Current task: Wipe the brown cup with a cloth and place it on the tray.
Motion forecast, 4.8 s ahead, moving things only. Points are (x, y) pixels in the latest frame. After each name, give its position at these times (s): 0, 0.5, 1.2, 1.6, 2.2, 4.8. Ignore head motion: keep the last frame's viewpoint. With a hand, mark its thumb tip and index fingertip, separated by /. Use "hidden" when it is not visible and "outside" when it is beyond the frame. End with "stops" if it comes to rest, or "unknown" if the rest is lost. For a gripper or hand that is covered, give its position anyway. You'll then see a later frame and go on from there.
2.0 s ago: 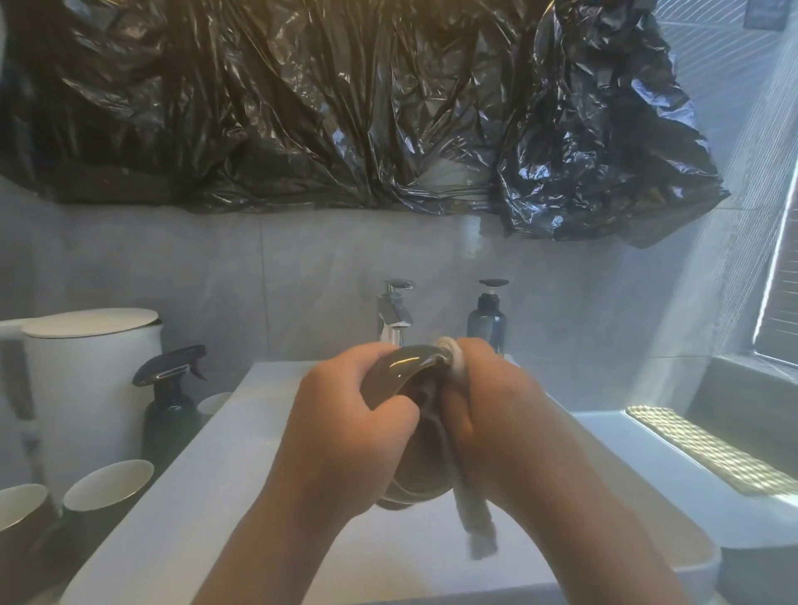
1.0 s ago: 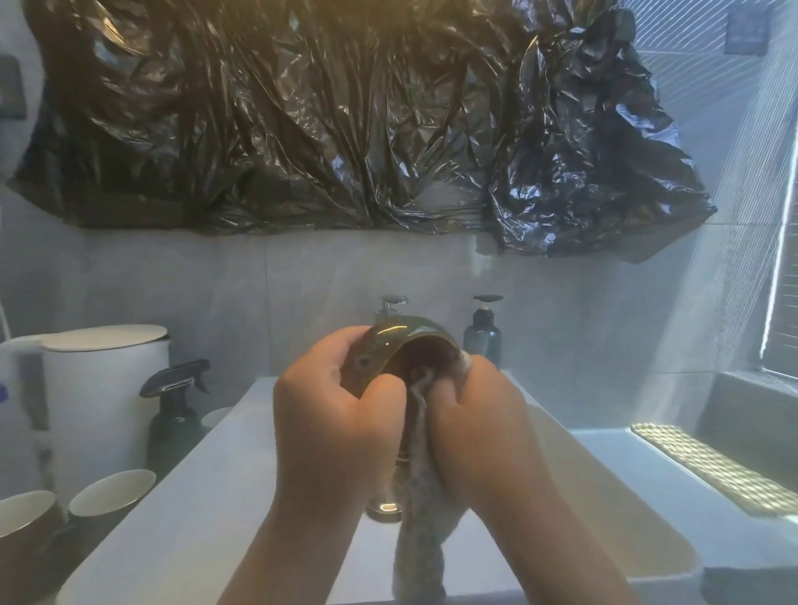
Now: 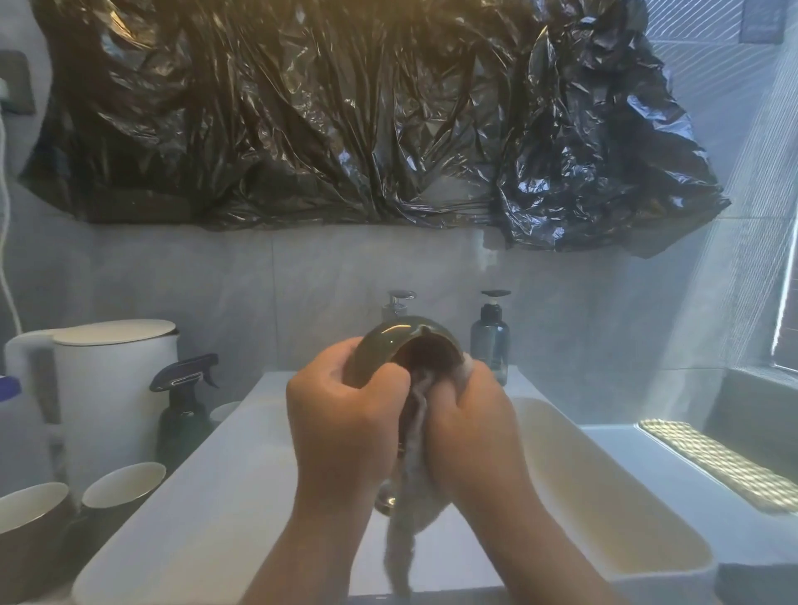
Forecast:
brown glazed ceramic cup: (404, 368) (407, 372) (400, 363) (399, 389) (388, 368) hidden
light gray wiping cloth: (414, 474) (422, 476) (409, 467) (463, 437) (403, 414) hidden
left hand: (390, 377)/(394, 396) (397, 363)/(416, 347) (395, 344)/(393, 332) (385, 341)/(420, 336) (372, 324)/(415, 339) unknown
right hand: (443, 365)/(435, 381) (447, 365)/(437, 377) (429, 364)/(419, 382) (453, 359)/(436, 370) (409, 379)/(401, 379) unknown

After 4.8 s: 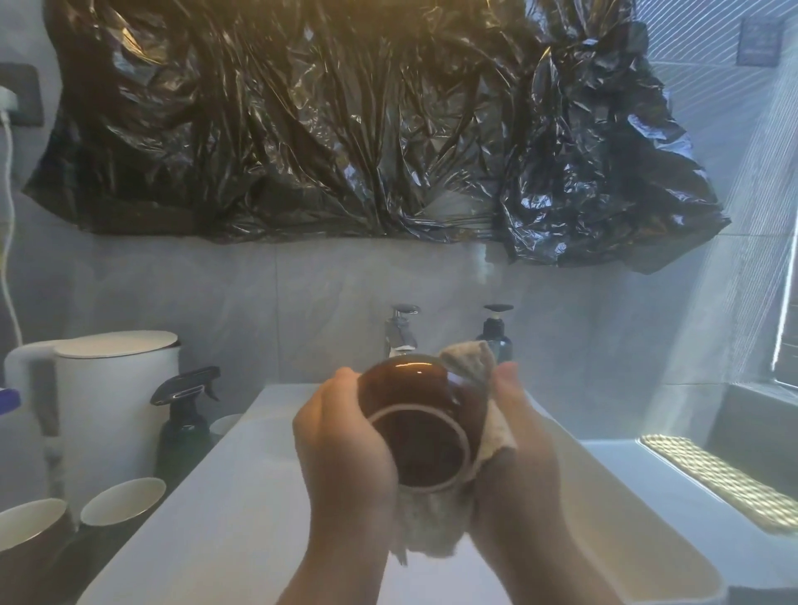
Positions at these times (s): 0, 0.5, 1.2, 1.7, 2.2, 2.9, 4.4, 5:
brown glazed ceramic cup: hidden (413, 431) (428, 467) (435, 454) (432, 445) (423, 435) (413, 439) (429, 438)
light gray wiping cloth: hidden (429, 457) (465, 476) (466, 469) (489, 458) (481, 458) (465, 460) (485, 470)

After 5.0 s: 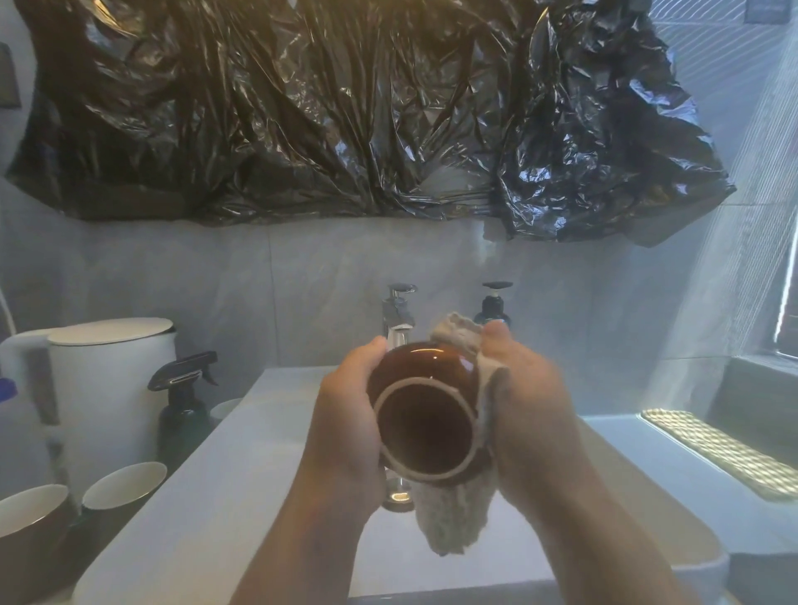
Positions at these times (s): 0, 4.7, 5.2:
light gray wiping cloth: (484, 443) (385, 389) (361, 409)
right hand: (483, 316)/(454, 362) (388, 381)/(363, 339) (379, 381)/(345, 336)

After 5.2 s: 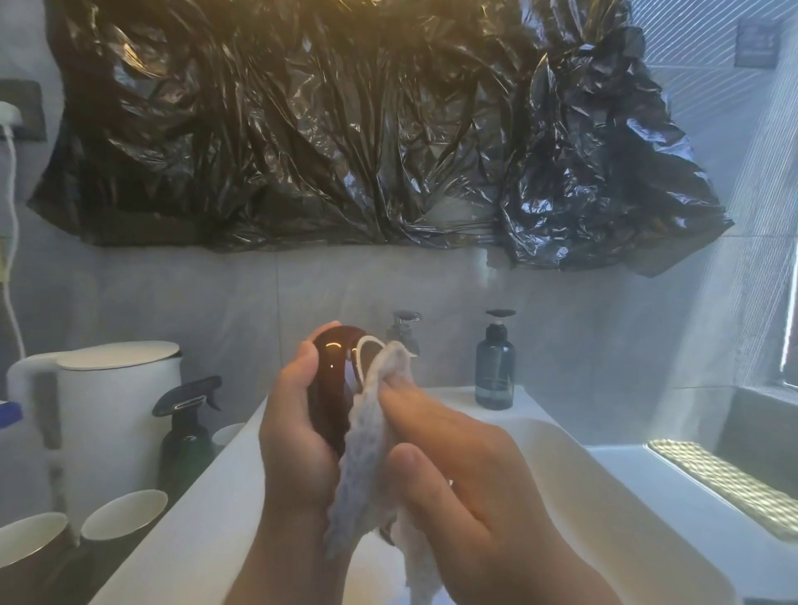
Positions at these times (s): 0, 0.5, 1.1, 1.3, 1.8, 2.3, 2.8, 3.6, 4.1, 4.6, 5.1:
brown glazed ceramic cup: hidden (347, 387) (358, 398) (374, 405) (344, 378) (351, 395) (398, 422) (361, 407) (373, 416) (431, 411) (396, 429)
light gray wiping cloth: (369, 449) (366, 450) (391, 456) (401, 405) (360, 421) (385, 413) (426, 395) (400, 416) (413, 446) (478, 512) (474, 501)
right hand: (388, 423)/(354, 372) (376, 455)/(355, 372) (417, 413)/(392, 344) (414, 412)/(420, 328) (350, 454)/(370, 351) (370, 430)/(363, 346) (419, 415)/(434, 331) (385, 434)/(406, 338) (384, 471)/(380, 380) (483, 361)/(440, 390) (462, 409)/(443, 413)

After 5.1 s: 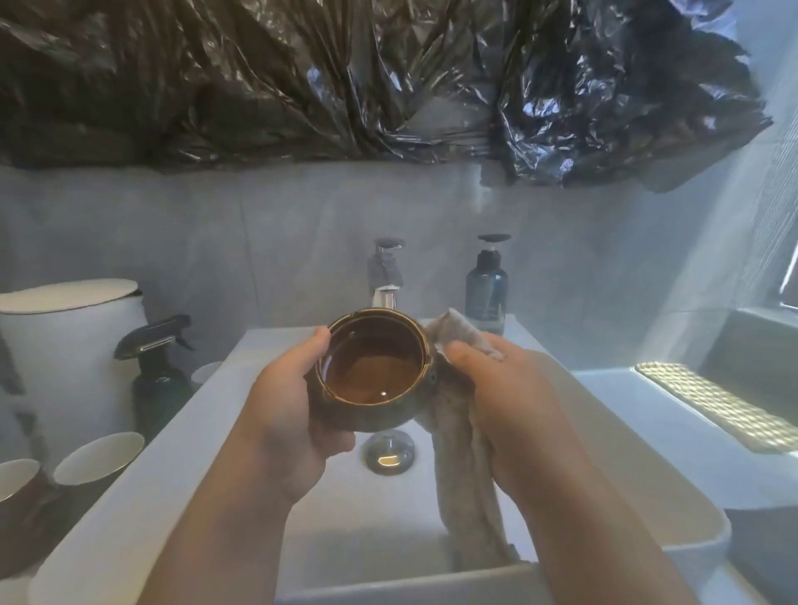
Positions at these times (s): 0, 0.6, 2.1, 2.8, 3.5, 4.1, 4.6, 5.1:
brown glazed ceramic cup: (373, 371) (292, 375) (181, 339) (512, 449) outside outside outside outside
light gray wiping cloth: (459, 437) (435, 399) (302, 341) stops
left hand: (332, 328)/(378, 343) (237, 343)/(297, 341) (144, 304)/(191, 337) (474, 410)/(472, 470) outside outside outside outside
right hand: (448, 346)/(426, 350) (415, 335)/(408, 326) (269, 339)/(300, 335) (565, 411)/(558, 449) outside outside outside outside

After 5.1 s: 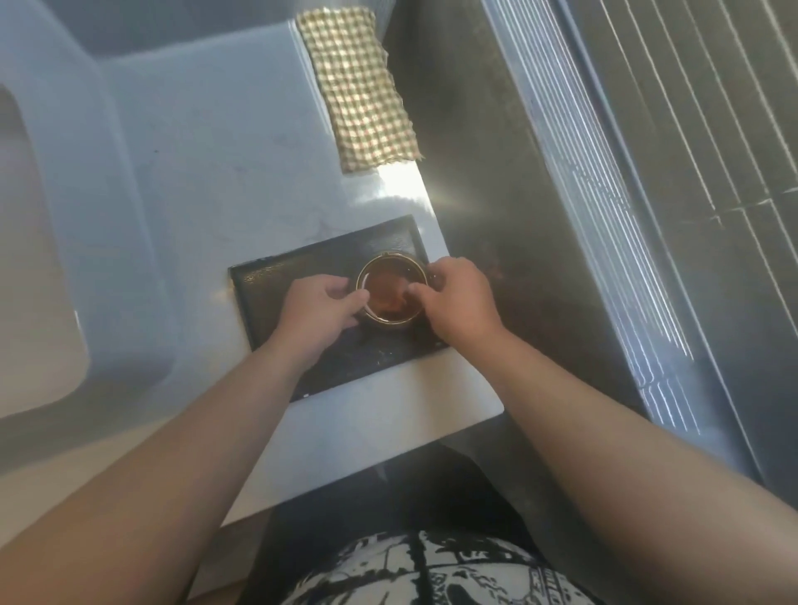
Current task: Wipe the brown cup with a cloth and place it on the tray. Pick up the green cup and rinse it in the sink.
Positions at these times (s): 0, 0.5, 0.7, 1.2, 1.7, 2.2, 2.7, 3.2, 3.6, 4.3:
left hand: (362, 292)/(352, 284) (320, 351)/(327, 354) (237, 496)/(249, 487) outside outside outside outside outside outside outside
right hand: (409, 281)/(425, 276) (431, 342)/(419, 327) (366, 423)/(356, 431) outside outside outside outside outside outside outside

